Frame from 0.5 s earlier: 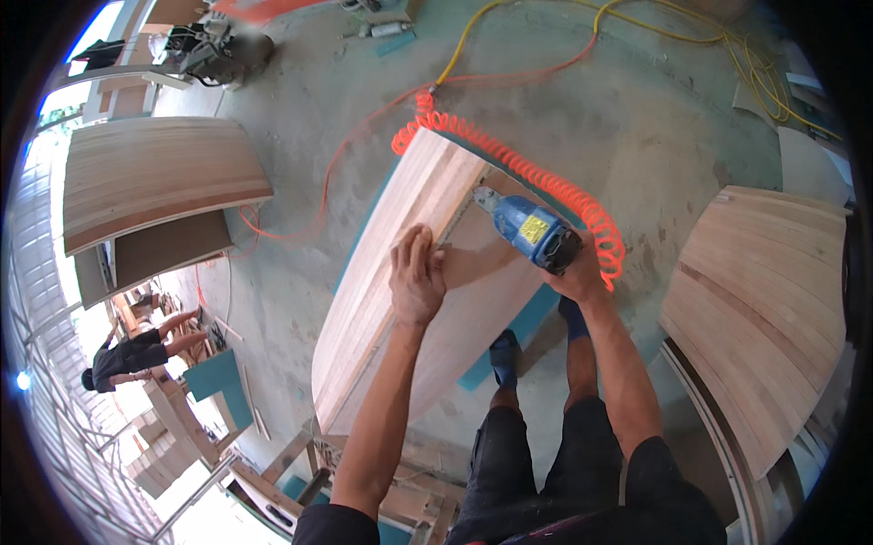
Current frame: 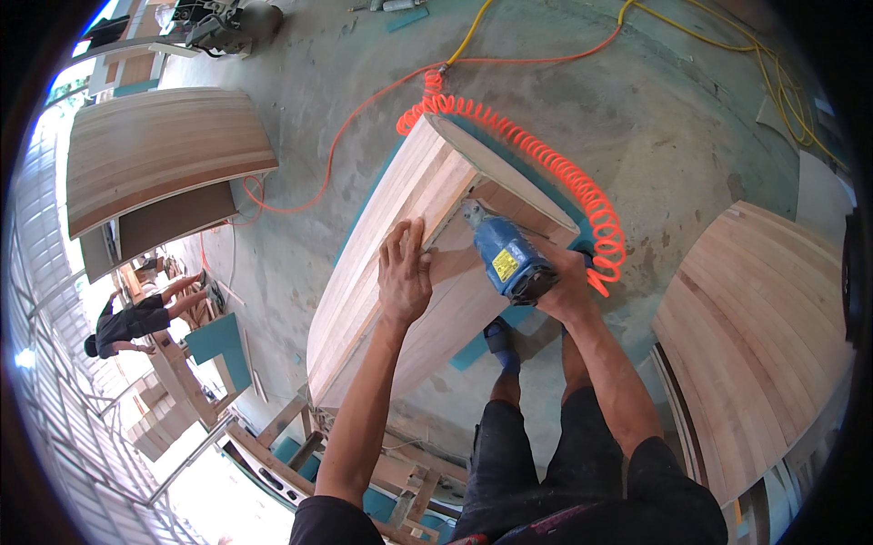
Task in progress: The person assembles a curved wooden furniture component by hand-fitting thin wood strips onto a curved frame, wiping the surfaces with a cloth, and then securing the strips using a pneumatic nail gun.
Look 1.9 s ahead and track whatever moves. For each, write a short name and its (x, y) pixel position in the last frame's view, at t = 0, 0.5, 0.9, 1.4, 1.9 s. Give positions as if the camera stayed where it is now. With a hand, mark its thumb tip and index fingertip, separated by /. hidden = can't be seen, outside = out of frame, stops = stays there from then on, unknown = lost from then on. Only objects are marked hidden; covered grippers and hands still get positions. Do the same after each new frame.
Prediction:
blue pneumatic nail gun: (507, 256) (506, 253) (637, 267) (701, 200) hidden
orange coiled air hose: (532, 146) (552, 153) (562, 179) (534, 149) hidden
left hand: (427, 254)/(421, 220) (419, 252)/(414, 218) (420, 250)/(412, 220) (415, 254)/(403, 226) (416, 246)/(409, 223)
right hand: (513, 273)/(517, 236) (519, 275)/(523, 239) (631, 280)/(639, 272) (724, 193)/(719, 194) unknown

